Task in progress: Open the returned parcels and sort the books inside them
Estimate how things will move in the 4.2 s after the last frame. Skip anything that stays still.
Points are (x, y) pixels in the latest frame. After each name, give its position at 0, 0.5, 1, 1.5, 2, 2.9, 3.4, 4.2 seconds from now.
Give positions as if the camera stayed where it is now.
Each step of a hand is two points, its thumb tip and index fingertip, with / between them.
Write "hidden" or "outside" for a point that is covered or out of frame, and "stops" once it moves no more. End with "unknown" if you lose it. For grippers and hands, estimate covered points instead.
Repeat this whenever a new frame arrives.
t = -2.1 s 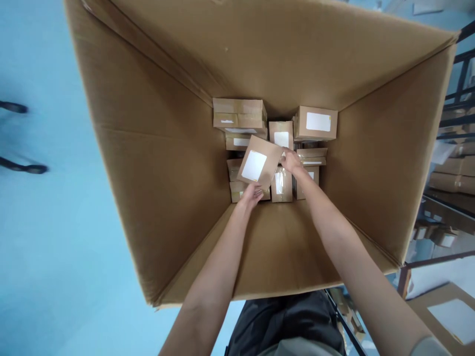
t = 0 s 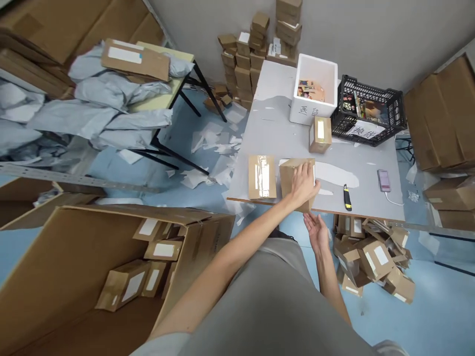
large taped cardboard parcel: (298, 182) (290, 172) (277, 180) stops
medium taped cardboard parcel: (122, 287) (122, 287) (122, 287) (122, 287) (119, 292) (143, 284) (118, 280) (314, 181)
left hand: (315, 180)/(312, 163) (259, 214)/(267, 204) (159, 298)/(164, 285) (111, 321)/(107, 316) (138, 280)/(116, 285) (143, 299)/(126, 285) (118, 314)/(114, 278) (279, 202)/(280, 188)
right hand: (317, 214)/(310, 215) (296, 192)/(299, 193) (201, 229)/(220, 224) (139, 262)/(145, 263) (169, 275)/(175, 274) (159, 285)/(140, 271) (160, 292)/(130, 269) (304, 200)/(334, 199)

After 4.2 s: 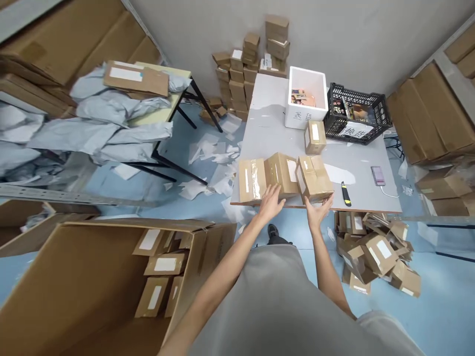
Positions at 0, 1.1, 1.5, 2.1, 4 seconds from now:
medium taped cardboard parcel: (314, 177) (301, 181) stops
left hand: (283, 200)/(282, 187) (222, 241)/(223, 231) (157, 325)/(159, 313) (170, 299)/(171, 294) unknown
right hand: (306, 195)/(334, 193) (268, 221)/(278, 212) (191, 263)/(192, 251) (180, 266)/(186, 263) (171, 274)/(174, 275)

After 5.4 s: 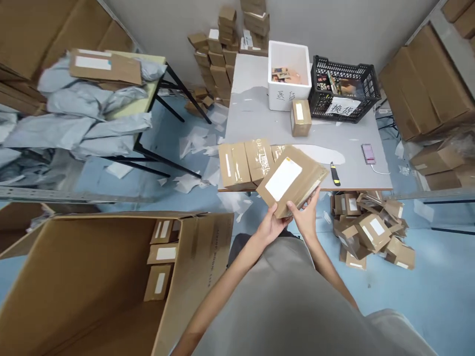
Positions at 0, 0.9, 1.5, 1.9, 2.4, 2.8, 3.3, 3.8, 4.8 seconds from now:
medium taped cardboard parcel: (280, 152) (282, 160) (278, 148) (277, 145) (282, 154) (276, 144) (275, 144) (271, 140) (280, 131)
flat labelled cardboard parcel: (291, 181) (303, 160) (304, 155) (303, 154) (308, 161) stops
wide labelled cardboard parcel: (235, 165) (232, 163) (236, 153) stops
right hand: (286, 201)/(317, 184) (299, 170)/(312, 159) (301, 165)/(315, 162) (301, 165)/(315, 162) (302, 165)/(315, 162) (302, 166)/(315, 163) (303, 166)/(315, 162) (303, 169)/(317, 166) (295, 174)/(312, 164)

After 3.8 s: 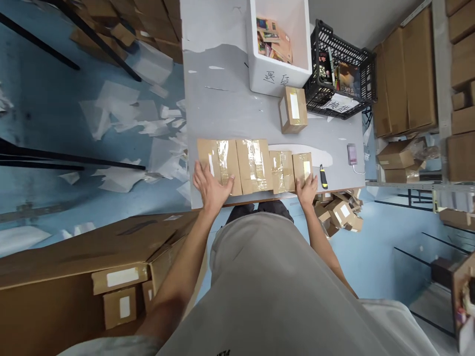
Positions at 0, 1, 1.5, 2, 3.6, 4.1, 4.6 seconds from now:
large taped cardboard parcel: (254, 165) (257, 165) (256, 165) (255, 166) (268, 143) stops
medium taped cardboard parcel: (282, 171) (295, 162) (301, 160) (296, 159) (322, 127) (329, 130) (329, 130)
flat labelled cardboard parcel: (303, 168) (301, 170) (297, 166) (294, 168) (307, 150) stops
wide labelled cardboard parcel: (219, 165) (220, 166) (220, 167) (220, 167) (234, 142) stops
small narrow cardboard parcel: (293, 110) (293, 110) (293, 110) (293, 110) (293, 110) (290, 105) (291, 120)
left hand: (234, 178)/(210, 162) (235, 184)/(196, 172) (226, 183)/(205, 175) unknown
right hand: (298, 180)/(311, 174) (291, 184)/(305, 171) (294, 182)/(303, 170) (297, 175)/(297, 169) (303, 146)/(312, 140) (288, 120)/(300, 104) (299, 144)/(304, 110)

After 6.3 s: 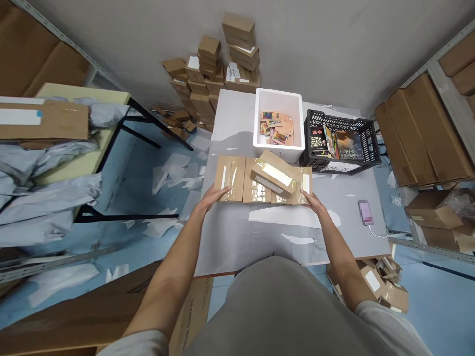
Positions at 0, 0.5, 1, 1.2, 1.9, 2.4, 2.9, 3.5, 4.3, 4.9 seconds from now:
small narrow cardboard parcel: (275, 174) (277, 174) (282, 221) (279, 251) (275, 254) (277, 257) (280, 256) (280, 250) stops
left hand: (233, 187)/(226, 183) (251, 168)/(248, 160) (257, 232)/(258, 220) (259, 245)/(260, 240) (257, 262)/(258, 263) (258, 259)/(259, 253) (261, 261)/(260, 253) (256, 252)/(262, 250) (257, 256)/(262, 252) (261, 256)/(261, 250)
right hand: (300, 190)/(302, 189) (300, 186)/(295, 186) (301, 237)/(297, 228) (293, 251)/(292, 246) (289, 270)/(289, 267) (293, 257)/(297, 247) (299, 262)/(299, 253) (297, 262)/(294, 249) (299, 258)/(296, 249) (302, 253)/(300, 247)

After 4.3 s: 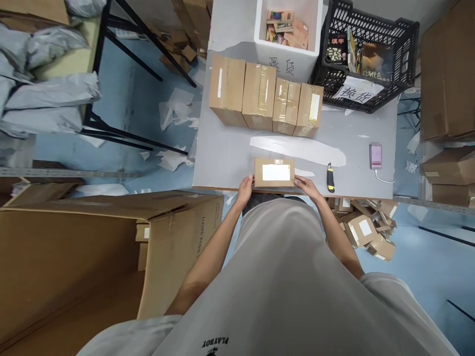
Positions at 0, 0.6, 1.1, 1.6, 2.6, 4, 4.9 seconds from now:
left hand: (250, 173)/(257, 175) (254, 171)/(256, 171) (257, 170)/(257, 170) (263, 183)/(261, 173) unknown
right hand: (292, 181)/(291, 177) (296, 175)/(295, 174) (299, 167)/(295, 170) (295, 181)/(290, 173) (293, 184)/(287, 181) (292, 187)/(289, 177) (287, 186)/(286, 178)

